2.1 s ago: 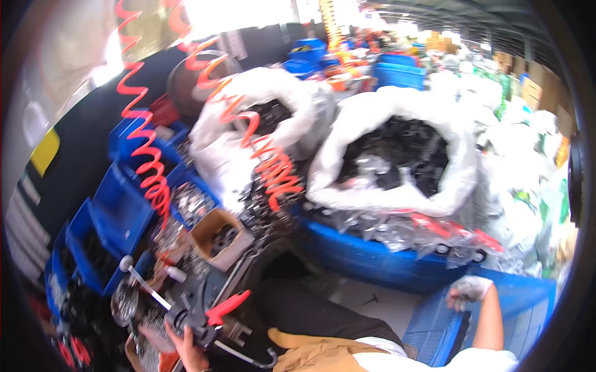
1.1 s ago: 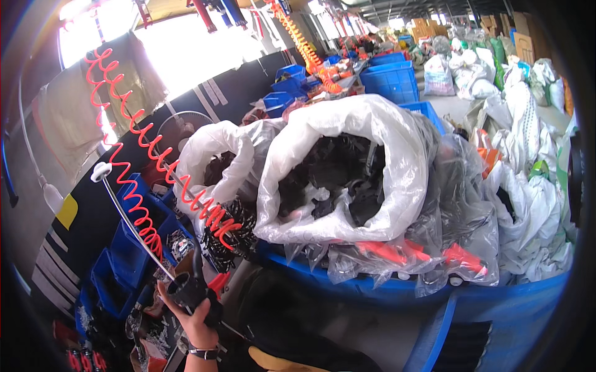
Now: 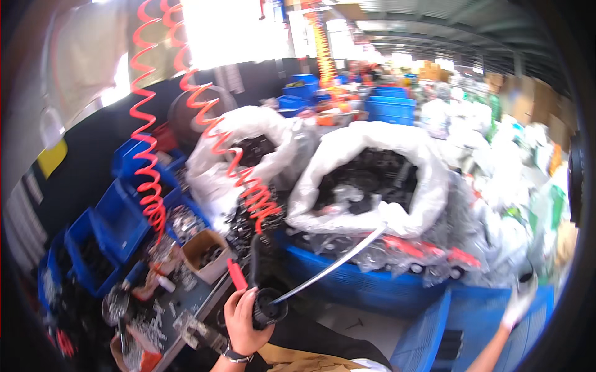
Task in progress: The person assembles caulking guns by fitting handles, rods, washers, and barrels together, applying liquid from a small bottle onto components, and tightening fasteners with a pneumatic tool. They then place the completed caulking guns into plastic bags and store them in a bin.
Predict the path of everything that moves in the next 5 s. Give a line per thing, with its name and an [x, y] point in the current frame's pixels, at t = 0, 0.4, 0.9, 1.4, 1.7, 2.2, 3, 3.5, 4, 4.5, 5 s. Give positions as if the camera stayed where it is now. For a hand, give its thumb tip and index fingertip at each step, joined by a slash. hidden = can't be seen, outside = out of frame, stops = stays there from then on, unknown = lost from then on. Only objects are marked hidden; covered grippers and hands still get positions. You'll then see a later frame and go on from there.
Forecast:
black caulking gun body with red trigger and rod: [264, 305] [235, 319] [277, 330] [227, 276] [161, 306] [118, 319] [93, 340] [108, 358] [108, 362] [74, 337] [187, 338]
black tube barrel: [524, 282] [437, 234] [367, 263] [279, 308] [242, 344] [205, 345] [203, 363] [206, 361] [208, 360] [165, 346] hidden
black barrel end cap: hidden hidden hidden hidden hidden hidden hidden [267, 313] [276, 333] [237, 329] hidden
left hand: [267, 321]/[256, 293] [235, 325]/[234, 312] [277, 344]/[286, 306] [223, 310]/[161, 290] [166, 324]/[178, 299] [117, 335]/[122, 304] [103, 352]/[100, 338] [108, 361]/[117, 350] [107, 366]/[114, 355] [81, 352]/[90, 330] [190, 360]/[171, 328]
right hand: [519, 284]/[534, 273] [419, 256]/[439, 212] [309, 306]/[296, 297] [269, 327]/[271, 281] [226, 338]/[219, 331] [287, 352]/[256, 353] [265, 296]/[266, 299] [278, 330]/[259, 307] [269, 319]/[278, 350] [231, 312]/[228, 324] [222, 356]/[207, 359]

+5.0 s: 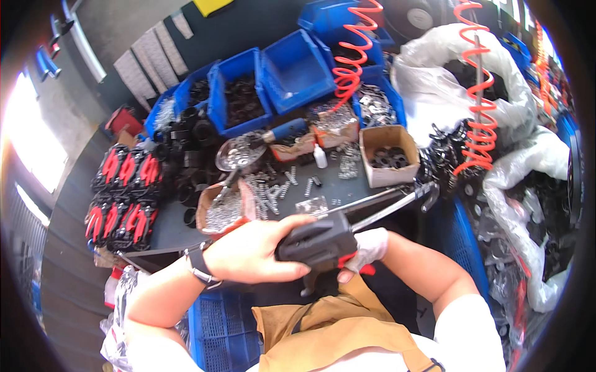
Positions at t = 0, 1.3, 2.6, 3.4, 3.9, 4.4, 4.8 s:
black caulking gun body with red trigger and rod: [317, 242] [361, 23] [548, 164] [513, 92] [417, 4] [281, 61] [99, 283]
black tube barrel: hidden [407, 145] [473, 247] [448, 273] [454, 235] [378, 211] [181, 305]
black barrel end cap: hidden hidden [423, 267] [424, 299] [424, 328] [370, 294] [256, 310]
clear plastic bag: hidden hidden [425, 126] [422, 144] [399, 81] [382, 126] [174, 246]
left hand: [302, 273]/[308, 220] [377, 72]/[361, 56] [413, 127]/[422, 122] [458, 200]/[473, 185] [361, 131]/[355, 126] [343, 235]/[308, 170] [154, 293]/[146, 288]
right hand: [335, 282]/[314, 272] [397, 205]/[427, 159] [432, 266]/[455, 245] [435, 322]/[446, 274] [477, 268]/[438, 234] [385, 226]/[359, 208] [262, 328]/[240, 301]

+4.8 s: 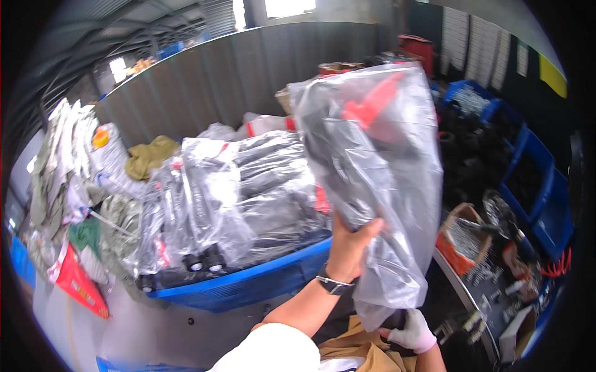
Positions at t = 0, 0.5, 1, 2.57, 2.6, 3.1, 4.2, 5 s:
black caulking gun body with red trigger and rod: [349, 139] [221, 158] [234, 148] hidden hidden hidden hidden hidden
black tube barrel: [377, 256] [246, 217] stops
black barrel end cap: [395, 321] [260, 246] [254, 247] stops
clear plastic bag: [377, 181] [232, 182] [359, 221] stops
black caulking gun handle with red trigger: hidden hidden hidden [469, 298] [471, 300] [474, 297] [489, 309] [487, 307]
left hand: [381, 222]/[361, 197] [235, 263]/[225, 240] [237, 233]/[231, 221] [470, 303]/[475, 287] [472, 304]/[476, 289] [475, 294]/[476, 291] [489, 299]/[489, 307] [487, 297]/[492, 302]
right hand: [378, 335]/[391, 298] [246, 231]/[251, 220] [271, 259]/[269, 240] [492, 306]/[496, 299] [489, 310]/[490, 302] [495, 319]/[495, 326] unknown

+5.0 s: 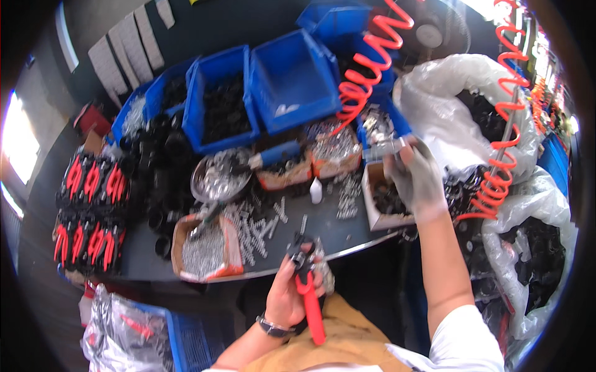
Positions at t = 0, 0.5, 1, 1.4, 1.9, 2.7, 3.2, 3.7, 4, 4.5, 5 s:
black caulking gun handle with red trigger: [302, 260] [326, 282] [338, 317] [323, 296] [295, 253] [314, 248] [270, 249] [182, 258] [180, 320] [195, 274] [205, 232]
metal release plate: [384, 151] [341, 305] [347, 323] [327, 286] [287, 244] [312, 248] [277, 253] [201, 276] hidden hidden hidden
steel rod with black hook: hidden hidden hidden hidden [462, 187] [510, 272] [394, 265] [262, 315] [251, 325] [232, 343] [265, 321]
left hand: [285, 262]/[305, 247] [336, 301]/[320, 269] [344, 336]/[356, 299] [322, 299]/[334, 270] [286, 251]/[296, 230] [312, 256]/[313, 233] [282, 267]/[265, 237] [176, 292]/[181, 249] [176, 323]/[155, 297] [208, 307]/[181, 291] [218, 273]/[190, 246]
right hand: [401, 146]/[400, 145] [348, 328]/[351, 326] [356, 326]/[347, 312] [363, 306]/[356, 266] [460, 199]/[465, 193] unknown

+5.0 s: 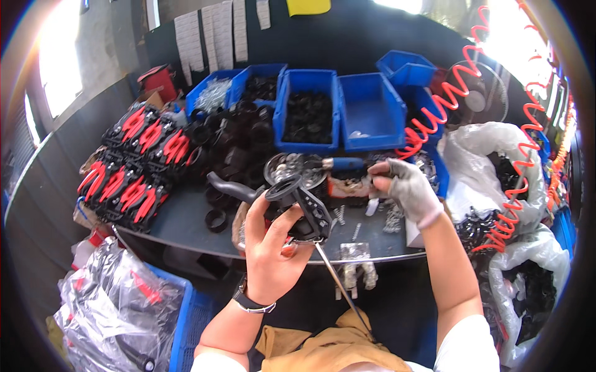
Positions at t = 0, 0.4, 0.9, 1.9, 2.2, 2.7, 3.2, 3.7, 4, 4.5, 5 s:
black caulking gun handle with red trigger: [298, 206] [409, 193] [426, 201] [356, 284] [360, 283] stops
steel rod with black hook: [341, 286] [416, 296] [424, 297] hidden hidden hidden hidden hidden hidden hidden hidden
small metal fastener: [372, 177] [434, 208] [439, 206] hidden hidden hidden hidden hidden hidden hidden hidden
black ribbed collar ring: [216, 219] [216, 219] [216, 219] [216, 219] [216, 219] [211, 219] [290, 273] [317, 283] [318, 282] [334, 301] [322, 294]
left hand: [303, 243]/[299, 209] [404, 232]/[423, 219] [407, 240]/[427, 222] [361, 319]/[381, 309] [345, 343]/[355, 336] [219, 228]/[212, 225] [293, 292]/[282, 268] [310, 294]/[308, 289] [307, 291]/[308, 289] [325, 305]/[328, 306] [315, 302]/[315, 300]
right hand: [378, 182]/[371, 174] [444, 214]/[452, 202] [454, 229]/[466, 208] [374, 251]/[375, 249] [333, 216]/[343, 213] [355, 219]/[345, 203] [422, 236]/[422, 231] [434, 226]/[439, 223] [438, 227]/[440, 225] [439, 222]/[440, 223] [403, 246]/[399, 243]

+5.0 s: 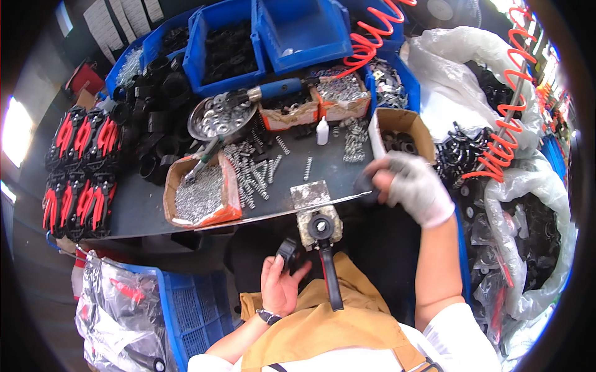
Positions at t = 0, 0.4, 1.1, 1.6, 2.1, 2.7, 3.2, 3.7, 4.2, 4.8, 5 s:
black ribbed collar ring: [287, 251] [329, 224] stops
black rubber washer: [366, 189] [328, 226] [326, 223] [326, 223] [326, 223] [326, 223] [326, 223] [326, 223] [326, 223] hidden hidden
small white glue bottle: [322, 131] [322, 131] [333, 135] [353, 158] [342, 215] [349, 231] [343, 238] [347, 233] [335, 122] [326, 131] hidden
black threaded plug: hidden hidden hidden [225, 56] [319, 240] [322, 247] [318, 245] [319, 243] [305, 224] hidden hidden
blue pneumatic tool: [275, 89] [275, 89] [275, 89] [275, 89] [275, 89] [275, 89] [275, 89] [275, 89] [275, 89] [288, 90] [300, 109]
left hand: [284, 260]/[284, 258] [339, 245]/[313, 211] [224, 65]/[223, 62] [215, 52]/[220, 54] [326, 257]/[308, 223] [328, 262]/[319, 239] [317, 257]/[314, 234] [317, 253]/[316, 234] [312, 240]/[299, 210] [339, 220]/[342, 211] [335, 217]/[335, 209]
right hand: [376, 180]/[370, 176] [352, 209]/[352, 197] [329, 148]/[339, 137] [346, 177]/[348, 155] [354, 214]/[349, 202] [360, 232]/[355, 228] [355, 238]/[351, 236] [357, 231]/[355, 225] [330, 135]/[339, 126] [285, 98]/[277, 82] [300, 118]/[284, 93]

